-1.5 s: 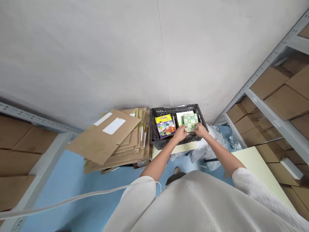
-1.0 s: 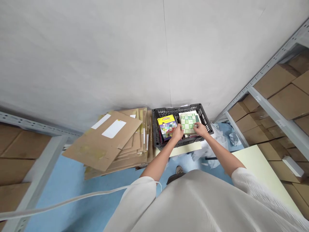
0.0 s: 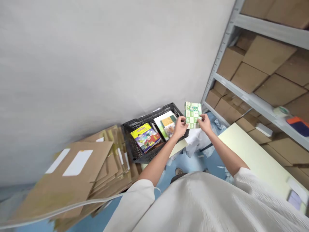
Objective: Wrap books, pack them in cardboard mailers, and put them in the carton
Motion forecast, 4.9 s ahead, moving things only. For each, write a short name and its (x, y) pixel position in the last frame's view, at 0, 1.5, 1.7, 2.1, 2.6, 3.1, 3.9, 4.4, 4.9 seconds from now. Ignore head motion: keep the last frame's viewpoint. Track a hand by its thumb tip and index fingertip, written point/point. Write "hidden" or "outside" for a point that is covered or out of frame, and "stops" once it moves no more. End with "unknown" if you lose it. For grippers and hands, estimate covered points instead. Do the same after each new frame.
green and white checkered book: (194, 115) (244, 144) (243, 140) (236, 138) (235, 138) (236, 138) (232, 135) (232, 132) (233, 130)
left hand: (187, 124)/(185, 119) (241, 149)/(240, 147) (244, 147)/(241, 143) (229, 137)/(230, 135) (229, 140)/(230, 137) (233, 141)/(232, 137) (228, 135)/(229, 134) (225, 138)/(229, 134) (225, 135)/(229, 131)
right hand: (198, 119)/(200, 116) (249, 151)/(249, 152) unknown

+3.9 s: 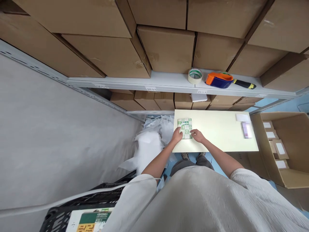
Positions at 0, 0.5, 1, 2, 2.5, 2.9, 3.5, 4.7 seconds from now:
green and white checkered book: (185, 128) (182, 123) (181, 119) stops
black and yellow utility knife: (245, 84) (245, 84) (245, 84) (245, 84) (240, 84) (246, 92) (239, 133) (242, 135)
left hand: (181, 132)/(181, 127) (181, 136)/(181, 126) (179, 133)/(180, 122) (193, 136)/(196, 129) (200, 134)/(203, 128) (207, 135)/(209, 130) (211, 141)/(213, 137) (196, 138)/(199, 133)
right hand: (192, 134)/(190, 132) (189, 138)/(186, 130) (187, 134)/(184, 126) (230, 113)/(229, 108) (242, 89)/(241, 86) (246, 100)/(247, 97) (236, 136)/(236, 135) (226, 84)/(222, 81)

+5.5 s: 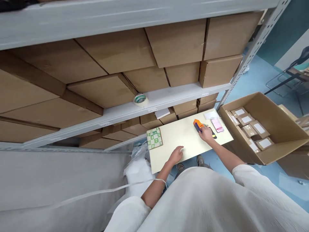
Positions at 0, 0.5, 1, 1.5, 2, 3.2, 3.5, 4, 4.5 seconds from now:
left hand: (181, 153)/(184, 147) (181, 154)/(184, 148) (178, 148)/(180, 142) (162, 175)/(161, 167) outside outside (119, 223)/(116, 215) (150, 182)/(146, 180) (154, 183)/(152, 181)
right hand: (200, 131)/(200, 129) (203, 136)/(203, 134) (195, 130)/(195, 130) (171, 151)/(172, 151) outside/(133, 228) outside (94, 216)/(98, 214) (146, 175)/(147, 175) unknown

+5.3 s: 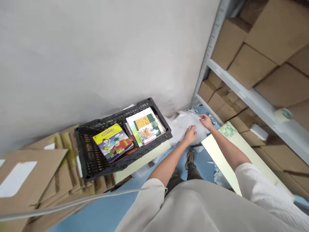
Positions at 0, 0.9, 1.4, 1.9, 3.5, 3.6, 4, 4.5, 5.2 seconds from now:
green and white checkered book: (227, 130) (227, 130) (227, 130) (227, 130) (226, 130) (227, 130) (243, 144) (233, 155) (233, 155)
translucent white foam wrapping sheet: (191, 126) (221, 150) (220, 153) (216, 152) (215, 151) (215, 151) (215, 151) (215, 151) (221, 153)
left hand: (195, 132)/(196, 126) (227, 159)/(228, 153) (217, 155)/(221, 149) (210, 149)/(215, 145) (209, 149)/(216, 144) (209, 149)/(216, 144) (214, 149)/(219, 143) (222, 150)/(224, 146) (222, 161)/(227, 150)
right hand: (200, 119)/(199, 117) (245, 156)/(243, 151) (232, 161)/(232, 156) (223, 162)/(224, 157) (221, 133)/(225, 135) (223, 134)/(226, 135) (239, 149)/(238, 152) (230, 162)/(229, 163) (238, 174)/(242, 176)

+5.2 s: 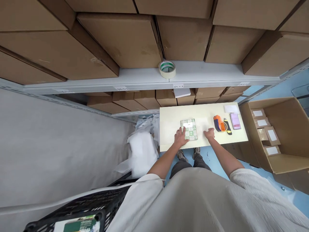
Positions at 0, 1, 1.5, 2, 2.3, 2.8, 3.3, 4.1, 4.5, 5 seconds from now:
green and white checkered book: (189, 130) (189, 130) (197, 127) (186, 128) (187, 128) (191, 126) (194, 126) stops
translucent white foam wrapping sheet: (186, 131) (182, 131) (189, 129) (181, 130) (181, 129) (183, 128) (184, 128) (180, 127) stops
left hand: (189, 140)/(184, 128) (186, 138)/(188, 130) (197, 132)/(197, 128) unknown
right hand: (205, 132)/(208, 130) (195, 131)/(196, 130) (200, 129)/(204, 129) (189, 128)/(190, 130) (193, 131)/(194, 130) (196, 130)/(197, 129) (199, 130)/(201, 128) (213, 133)/(213, 131) (226, 134)/(226, 130) (226, 131)/(226, 128)

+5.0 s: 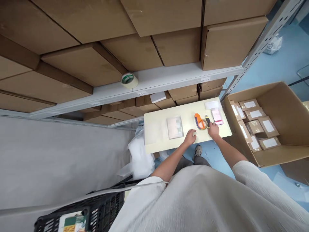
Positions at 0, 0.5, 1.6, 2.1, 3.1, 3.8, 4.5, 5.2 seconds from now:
black and yellow utility knife: (208, 122) hidden (160, 130) (158, 128) (160, 140) (161, 149) (164, 138) (177, 95)
left hand: (194, 136)/(197, 131) (181, 133)/(184, 129) (157, 133)/(160, 126) (157, 134)/(160, 125) (157, 139)/(160, 134) (155, 143)/(158, 136) (153, 144)/(158, 139) (154, 139)/(157, 138)

